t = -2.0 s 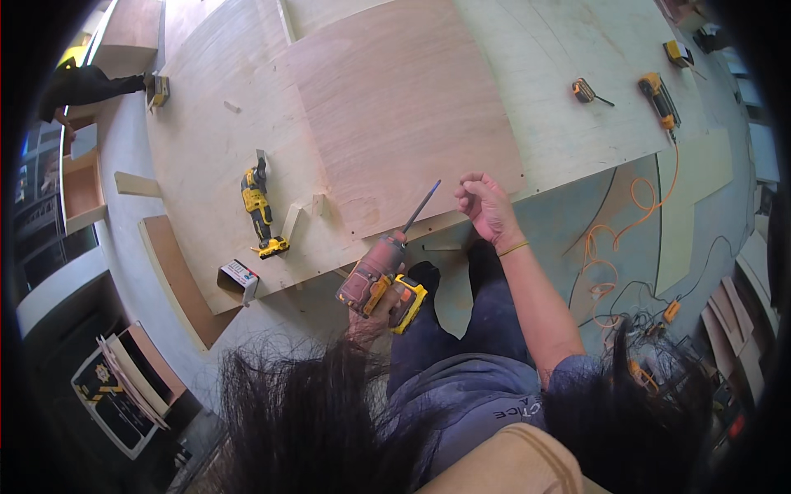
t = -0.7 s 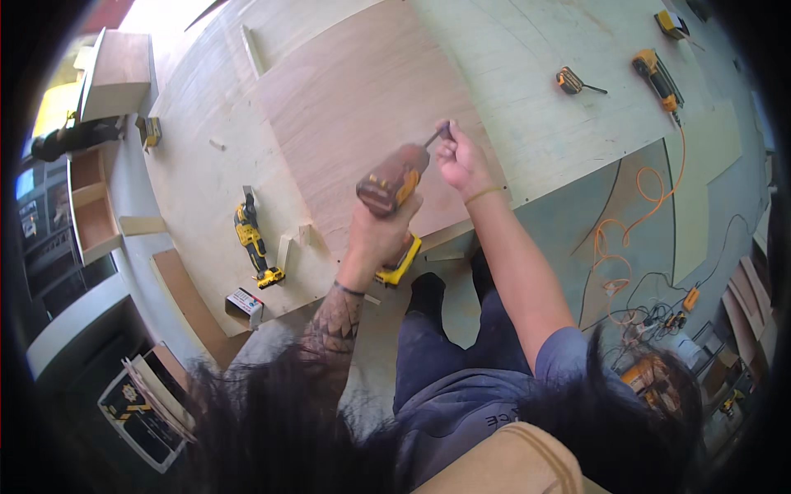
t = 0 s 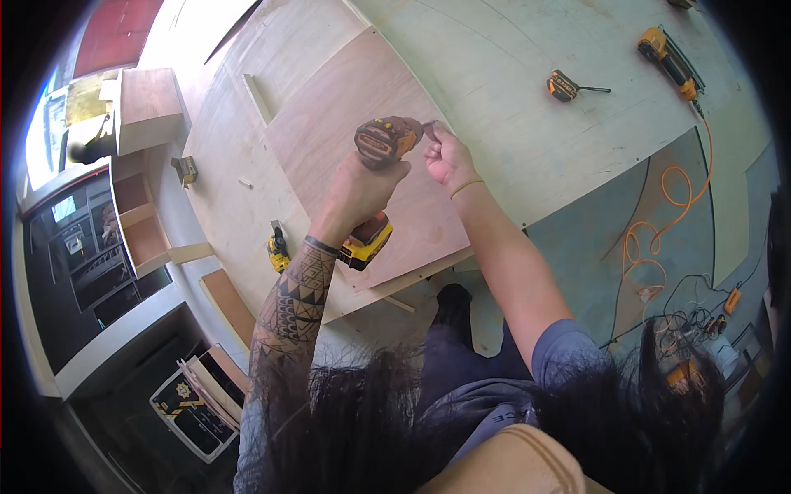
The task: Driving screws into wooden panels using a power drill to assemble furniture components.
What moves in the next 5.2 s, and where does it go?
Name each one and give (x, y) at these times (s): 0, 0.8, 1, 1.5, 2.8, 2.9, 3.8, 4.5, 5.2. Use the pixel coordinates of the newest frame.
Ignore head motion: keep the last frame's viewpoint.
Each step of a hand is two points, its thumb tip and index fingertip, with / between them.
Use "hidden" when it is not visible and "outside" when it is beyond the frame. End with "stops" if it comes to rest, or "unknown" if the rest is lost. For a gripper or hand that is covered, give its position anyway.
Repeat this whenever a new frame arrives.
red and yellow cordless impact driver: (381, 163) (395, 152) (386, 178) (372, 323) (308, 318) (294, 306) (224, 184) (217, 168) (224, 163)
small dark screw: hidden hidden hidden hidden (346, 217) (301, 220) (245, 147) (248, 141) (252, 139)
left hand: (404, 163)/(391, 169) (414, 155)/(402, 168) (411, 179)/(405, 184) (397, 318)/(392, 304) (331, 313)/(335, 301) (315, 298)/(320, 287) (240, 169)/(245, 178) (234, 158)/(236, 169) (243, 152)/(244, 161)
right hand: (435, 121)/(434, 122) (458, 175)/(474, 162) (460, 174)/(476, 160) (489, 198)/(485, 193) (339, 219)/(342, 223) (349, 197)/(359, 181) unknown

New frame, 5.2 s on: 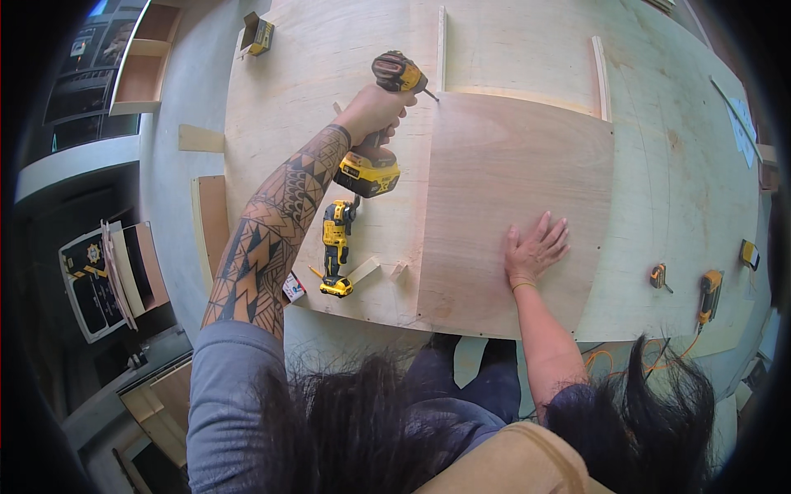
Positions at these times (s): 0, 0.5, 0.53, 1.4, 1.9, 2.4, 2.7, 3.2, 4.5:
red and yellow cordless impact driver: (389, 99) (360, 233) (387, 227) (378, 241) stops
small bunch of dark screws: hidden hidden hidden hidden hidden hidden hidden (310, 302) (415, 315)
left hand: (412, 102)/(401, 112) (406, 225)/(400, 210) (406, 230)/(403, 216) (299, 281)/(290, 272) (303, 273)/(295, 269) (304, 273)/(298, 273) (299, 279)/(296, 276) (307, 307)/(307, 300) (408, 329)/(407, 328)
right hand: (516, 228)/(552, 212) (527, 221)/(559, 206) (528, 220)/(559, 206) (543, 212)/(569, 200) (534, 218)/(562, 204) (530, 217)/(559, 203) (528, 249)/(545, 235) (395, 306)/(389, 302) (433, 281)/(422, 297)

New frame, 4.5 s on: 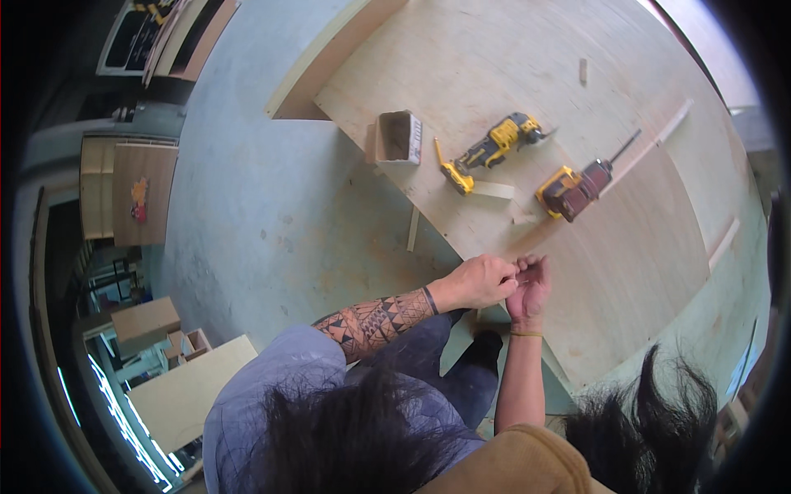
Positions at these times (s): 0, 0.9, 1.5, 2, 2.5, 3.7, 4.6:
red and yellow cordless impact driver: (576, 190) (576, 190) (576, 190) (574, 177) (493, 287) (573, 209) (614, 193)
small bunch of dark screws: (517, 272) (513, 289) (491, 296) (531, 317) (578, 298) hidden hidden
left hand: (510, 280)/(504, 277) (394, 132)/(390, 133) (487, 294)/(488, 287) (569, 188)/(564, 176) (480, 286)/(479, 277) (560, 218)/(553, 199) (601, 199)/(590, 180)
right hand: (550, 257)/(531, 261) (527, 283)/(508, 288) (488, 304)/(489, 297) (532, 320)/(534, 311) (584, 307)/(583, 300) (608, 301)/(608, 305) (601, 301)/(602, 306)

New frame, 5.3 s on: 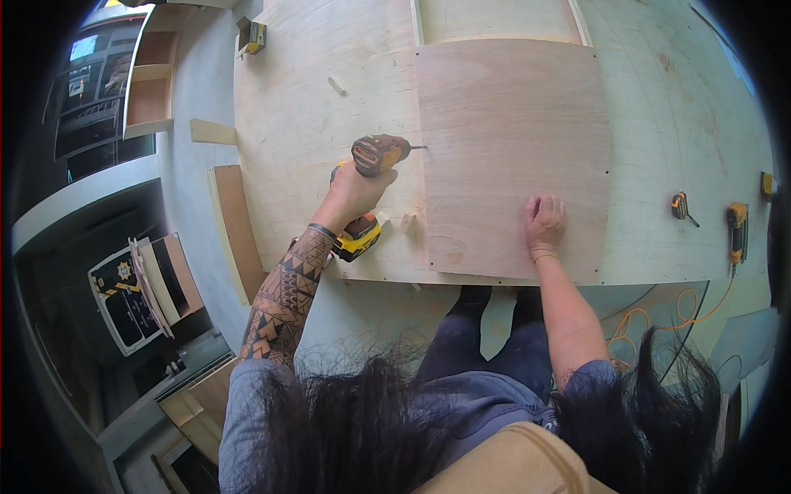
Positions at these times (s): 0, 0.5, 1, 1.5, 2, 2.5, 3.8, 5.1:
red and yellow cordless impact driver: (373, 173) (378, 171) (382, 202) (392, 344) (378, 334) (387, 322) (401, 311) (403, 334)
left hand: (392, 175)/(382, 173) (397, 170)/(386, 173) (400, 198)/(391, 208) (409, 350)/(406, 328) (394, 336)/(394, 327) (402, 325)/(400, 317) (415, 315)/(412, 290) (419, 334)/(416, 328)
right hand: (534, 198)/(539, 200) (535, 195)/(540, 197) (542, 216)/(544, 212) (477, 289)/(475, 287) (460, 278)/(457, 278) (458, 265)/(454, 263) (457, 267)/(453, 262) (483, 275)/(482, 274)

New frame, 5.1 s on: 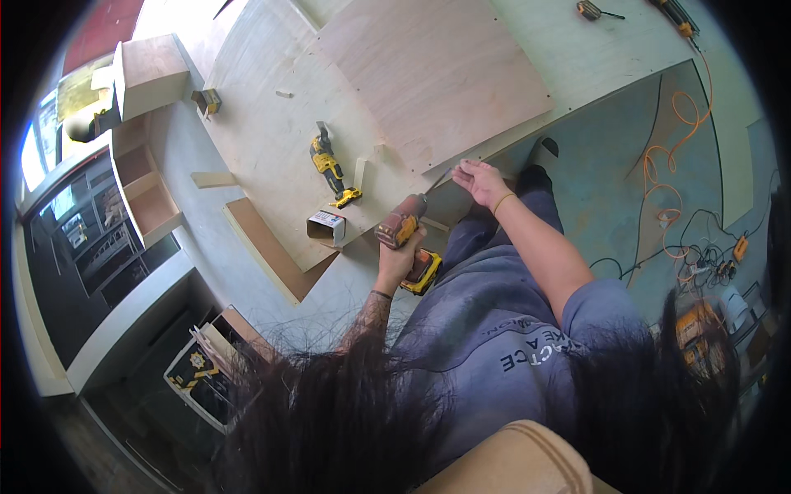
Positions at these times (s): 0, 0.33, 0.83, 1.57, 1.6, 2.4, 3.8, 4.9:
red and yellow cordless impact driver: (405, 232) (428, 215) (488, 166) (516, 147) (516, 146) (515, 138) (390, 214) (370, 212)
plywood panel with two wooden rails: (433, 74) (433, 74) (433, 74) (433, 74) (433, 74) (433, 74) (433, 74) (454, 56)
left hand: (422, 228)/(419, 226) (443, 218)/(440, 215) (496, 175)/(482, 160) (515, 169)/(498, 147) (515, 168)/(497, 147) (513, 154)/(498, 133) (410, 206)/(402, 208) (396, 201)/(391, 201)
right hand: (460, 163)/(460, 162) (480, 149)/(477, 151) (504, 126)/(499, 126) (506, 125)/(502, 127) (506, 125)/(503, 128) (530, 104)/(538, 103) (484, 109)/(518, 84) (371, 70)/(353, 49)

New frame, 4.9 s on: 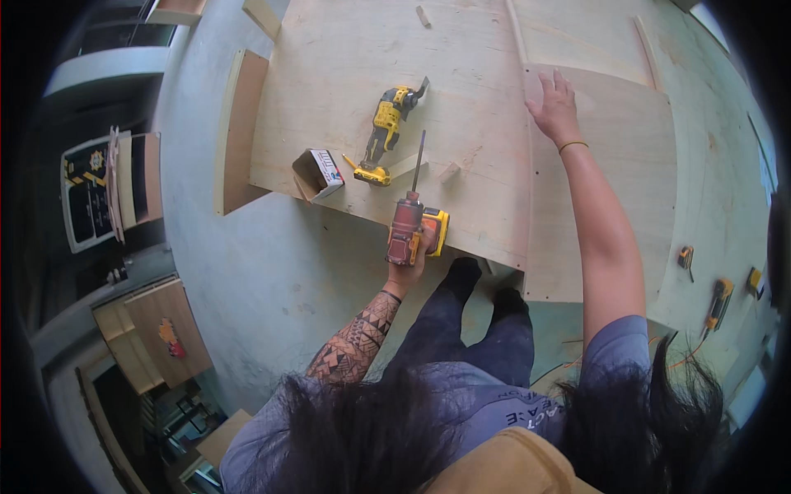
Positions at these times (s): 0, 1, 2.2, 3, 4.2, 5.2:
red and yellow cordless impact driver: (412, 230) (422, 171) stops
plywood panel with two wooden rails: (599, 185) (602, 230) (611, 222) (598, 237) stops
small bunch of dark screws: hidden hidden (311, 178) (412, 246) (416, 237) (440, 256)
left hand: (432, 233)/(424, 224) (329, 173)/(327, 169) (313, 176)/(311, 175) (404, 249)/(409, 247) (412, 238)/(413, 231) (428, 248)/(429, 242)
right hand: (533, 103)/(546, 74) (523, 191)/(533, 165) (503, 188)/(517, 162) (432, 243)/(419, 243) (414, 242)/(417, 237) (451, 257)/(442, 251)

